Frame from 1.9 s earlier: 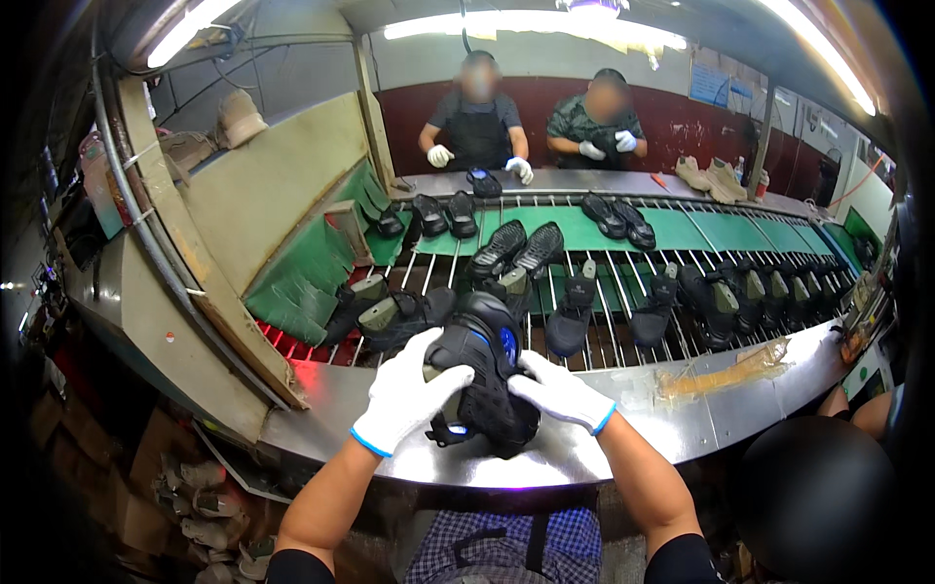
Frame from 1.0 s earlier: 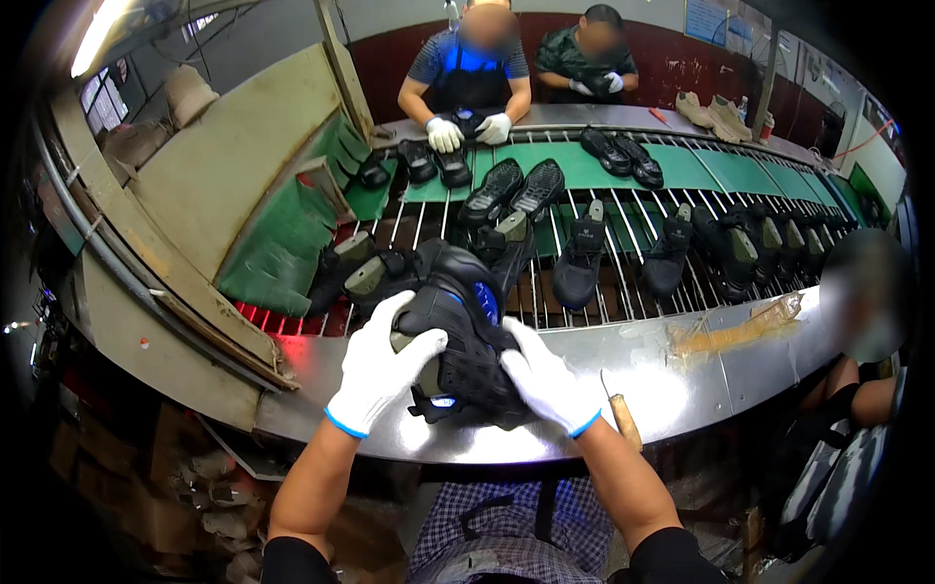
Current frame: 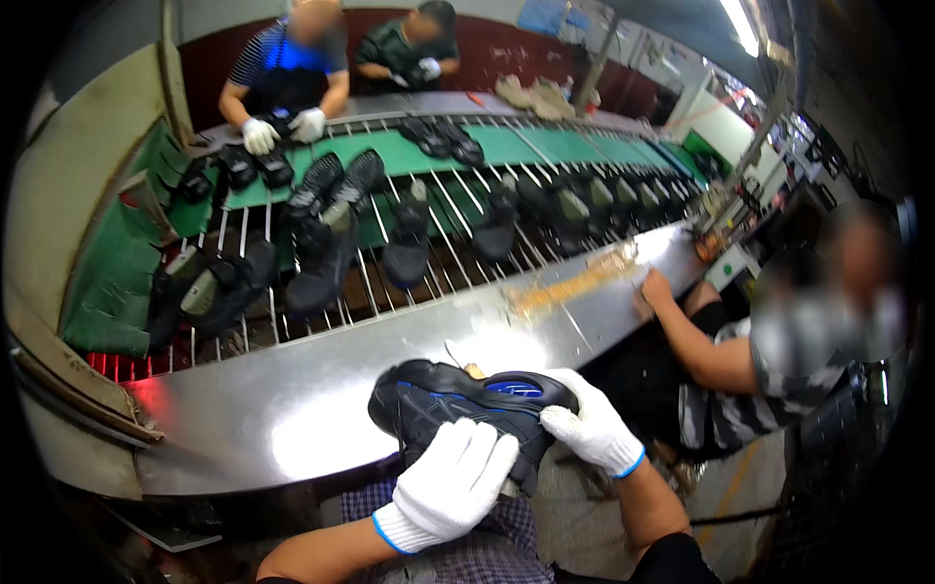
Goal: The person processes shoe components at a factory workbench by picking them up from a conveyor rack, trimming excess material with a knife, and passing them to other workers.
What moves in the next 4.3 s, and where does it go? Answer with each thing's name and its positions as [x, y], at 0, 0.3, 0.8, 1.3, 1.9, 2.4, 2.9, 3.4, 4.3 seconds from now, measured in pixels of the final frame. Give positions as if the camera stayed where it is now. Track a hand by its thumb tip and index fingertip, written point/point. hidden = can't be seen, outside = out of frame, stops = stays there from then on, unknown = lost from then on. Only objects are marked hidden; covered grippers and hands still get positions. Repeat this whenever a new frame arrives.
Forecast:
black sneaker with blue-accented sole: [465, 416] [431, 437] [358, 434] [365, 406] [374, 402] [377, 403] [349, 410] [330, 422] [359, 509]
knife with wooden handle: [467, 365] [467, 365] [467, 365] [471, 379] [372, 434] [367, 434] [385, 385] [500, 337] [500, 337]
left hand: [499, 475]/[507, 434] [471, 504]/[484, 484] [439, 502]/[445, 487] [446, 467]/[439, 448] [355, 434]/[334, 370] [352, 431]/[335, 373] [321, 442]/[297, 376] [270, 415]/[248, 381] [305, 428]/[315, 417]
right hand: [536, 417]/[535, 381] [501, 457]/[492, 418] [412, 439]/[414, 427] [476, 391]/[473, 356] [390, 451]/[382, 439] [394, 453]/[398, 436] [403, 398]/[405, 388] [391, 393]/[395, 381] [359, 469]/[366, 441]

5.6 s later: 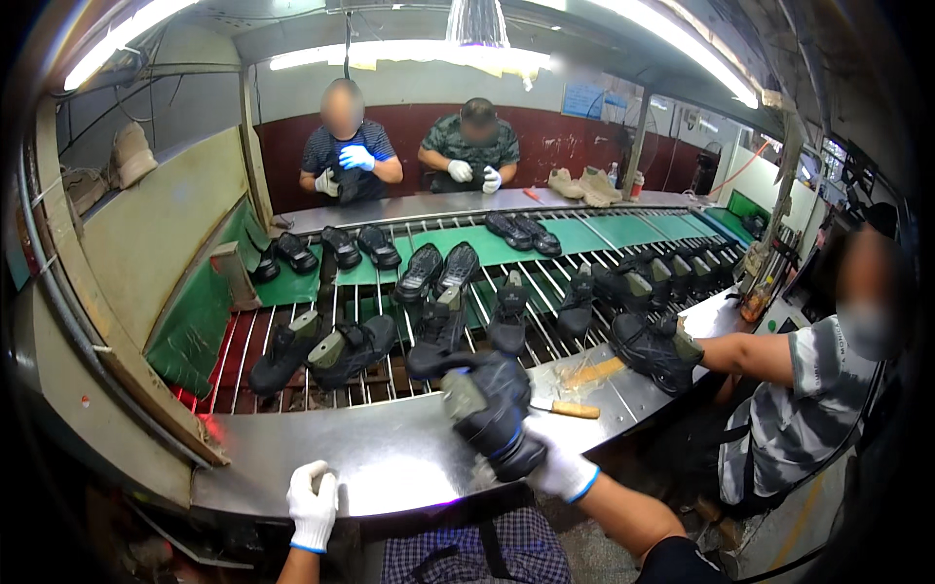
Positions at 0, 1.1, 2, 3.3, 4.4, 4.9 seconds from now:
black sneaker with blue-accented sole: [494, 412] [584, 330] [584, 330] hidden hidden hidden
black rubber sole: [419, 272] [427, 265] [304, 438] [305, 454] stops
black rubber sole with blue heel: [456, 270] [462, 265] [423, 431] stops
black shoe upper on green last: [508, 314] [508, 314] [508, 314] [553, 301] [581, 500] [553, 505]
left hand: [328, 478]/[321, 468] [407, 315]/[409, 291] [364, 527]/[331, 498] [389, 475]/[373, 458] [527, 538]/[486, 468] [459, 455]/[447, 441]
right hand: [522, 423]/[498, 418] [458, 295]/[454, 287] [465, 466]/[450, 429] [546, 352]/[550, 317] [705, 458]/[664, 439] [570, 481]/[523, 497]

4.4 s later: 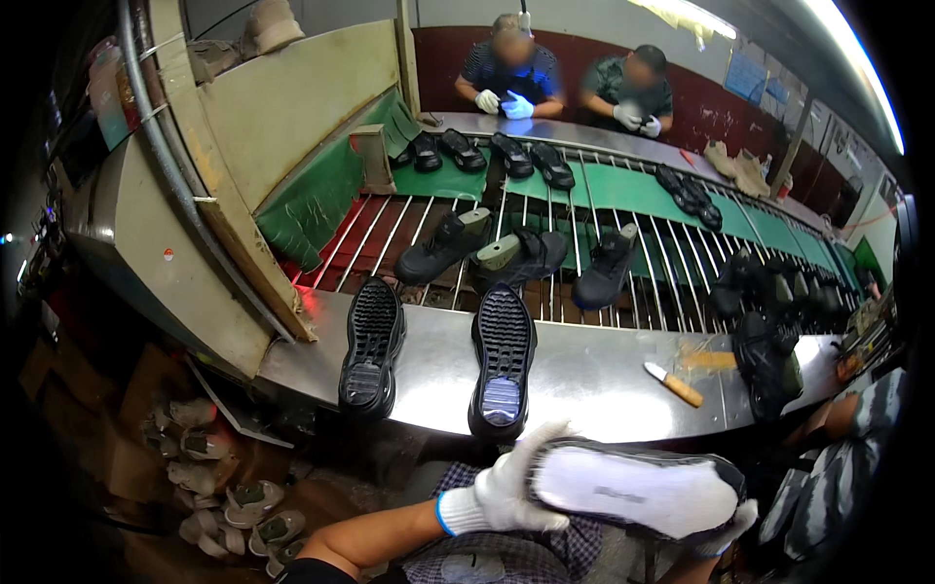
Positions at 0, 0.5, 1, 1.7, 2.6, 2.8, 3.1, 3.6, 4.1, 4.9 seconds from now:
black rubber sole with blue heel: [501, 362] [501, 362] [559, 400] [574, 457] [500, 440] [476, 447] [455, 446] [458, 455] [449, 453] [571, 432]
black shoe upper on green last: [636, 491] [596, 484] [579, 497] [550, 528] [453, 499] [442, 514] [433, 519] [424, 517] [418, 513] [554, 512]
left hand: [561, 510]/[556, 417] [534, 393]/[527, 374] [568, 341]/[575, 327] [549, 511]/[568, 440] [462, 427]/[468, 404] [433, 437]/[443, 416] [431, 443]/[440, 419] [418, 432]/[449, 425] [411, 431]/[440, 427] [557, 421]/[568, 406]
right hand: [750, 500]/[726, 459] [623, 464]/[572, 461] [620, 469]/[568, 464] [579, 507]/[546, 508] [499, 518]/[509, 493] [497, 485]/[507, 457] [480, 466]/[475, 427] [494, 497]/[505, 451] [487, 516]/[480, 466] [562, 475]/[580, 407]

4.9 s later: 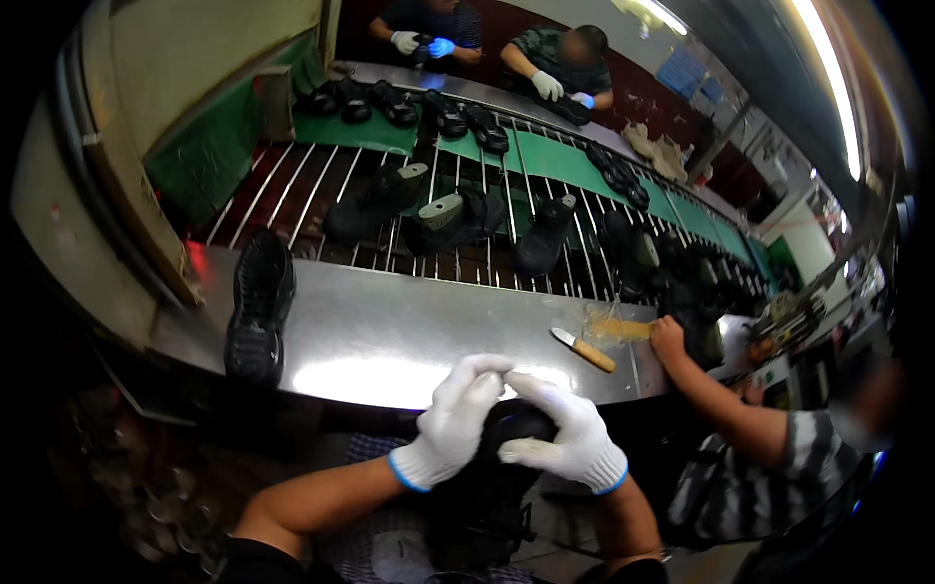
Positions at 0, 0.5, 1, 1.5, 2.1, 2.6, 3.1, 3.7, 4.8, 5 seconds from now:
black rubber sole with blue heel: [514, 409] [474, 419] [501, 433] [492, 435] [498, 440] [471, 463] [452, 470] [454, 475] [457, 492] [457, 497]
black shoe upper on green last: [492, 489] [464, 491] [463, 515] [468, 504] [462, 519] [459, 508] [424, 489] [411, 495] [450, 475] [449, 476]
left hand: [496, 396]/[506, 379] [442, 447]/[447, 425] [481, 432]/[475, 414] [438, 491]/[459, 431] [454, 484]/[483, 433] [375, 516]/[386, 482] [467, 396]/[474, 423] [473, 427]/[473, 422] [459, 530]/[433, 472] [446, 530]/[426, 462]
right hand: [507, 456]/[521, 381] [511, 424]/[498, 375] [488, 491]/[477, 408] [502, 484]/[492, 420] [502, 476]/[493, 426] [596, 428]/[589, 412] [444, 523]/[462, 468] [425, 533]/[445, 528] [469, 536]/[465, 464] [462, 529]/[460, 447]

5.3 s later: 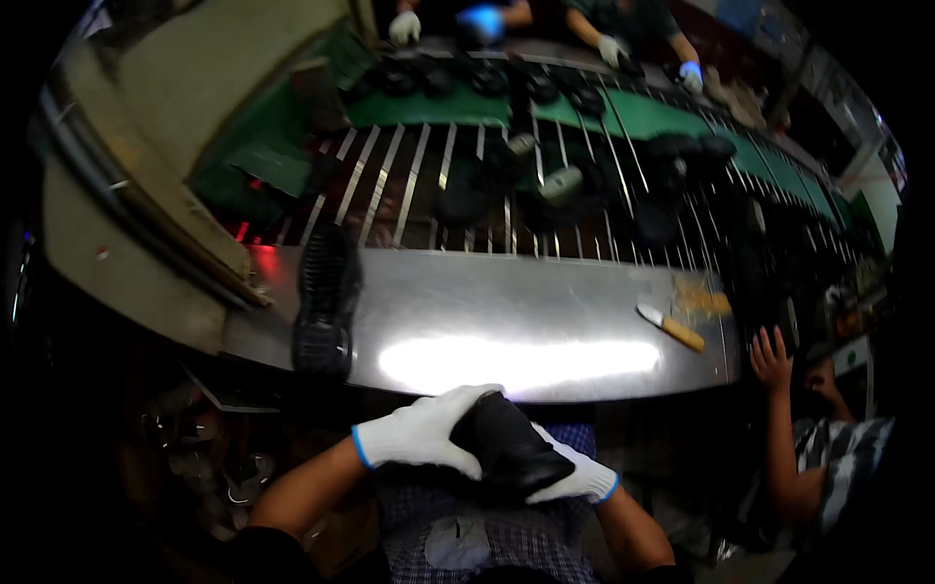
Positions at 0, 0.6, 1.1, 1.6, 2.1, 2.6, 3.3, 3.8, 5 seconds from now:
knife with wooden handle: [672, 327] [672, 327] [672, 327] [696, 324] [487, 407] [488, 365] [606, 301] [621, 333] [621, 333]
black rubber sole with blue heel: [519, 467] [605, 293] [591, 352] [395, 264] [494, 294] [502, 292] [473, 306] [453, 264] [488, 229]
black shoe upper on green last: [504, 435] [560, 331] [561, 393] [386, 310] [483, 344] [485, 335] [473, 351] [442, 307] [462, 289]
left hand: [484, 475]/[491, 392] [606, 388]/[600, 326] [595, 451]/[629, 427] [359, 336]/[315, 303] [461, 395]/[426, 312] [458, 387]/[446, 303] [436, 426]/[376, 375] [406, 312]/[359, 271] [447, 283]/[391, 208]
right hand: [519, 494]/[520, 417] [661, 329]/[684, 290] [659, 385]/[653, 360] [694, 347]/[703, 328] [502, 417]/[473, 428] [490, 388]/[477, 391] [598, 330]/[603, 311] [495, 345]/[522, 273] [504, 273]/[503, 254]

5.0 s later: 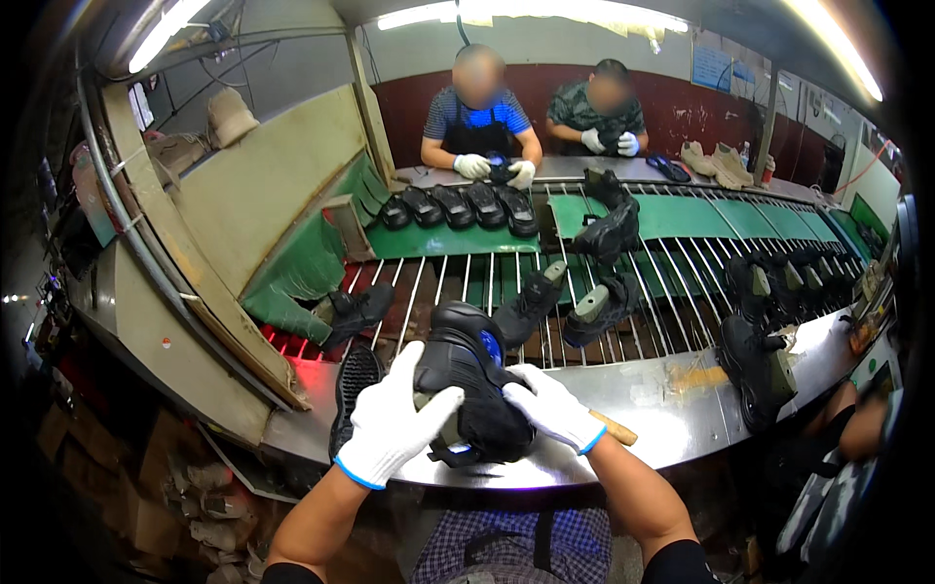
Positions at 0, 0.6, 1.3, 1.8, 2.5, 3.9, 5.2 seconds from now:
black rubber sole with blue heel: [486, 353] [461, 368] [531, 345] [604, 440] [573, 464] [642, 405] [631, 333]
black shoe upper on green last: [467, 401] [441, 406] [495, 388] [583, 469] [542, 497] [595, 411] [655, 337]
left hand: [455, 397]/[410, 343] [407, 398]/[386, 349] [488, 407]/[449, 351] [597, 527]/[613, 491] [548, 571]/[570, 559] [486, 495]/[488, 472] [449, 450]/[441, 434]
right hand: [503, 386]/[503, 370] [498, 402]/[491, 383] [530, 376]/[551, 334] [649, 469]/[657, 443] [583, 510]/[597, 507] [645, 412]/[627, 408] [687, 362]/[666, 339]

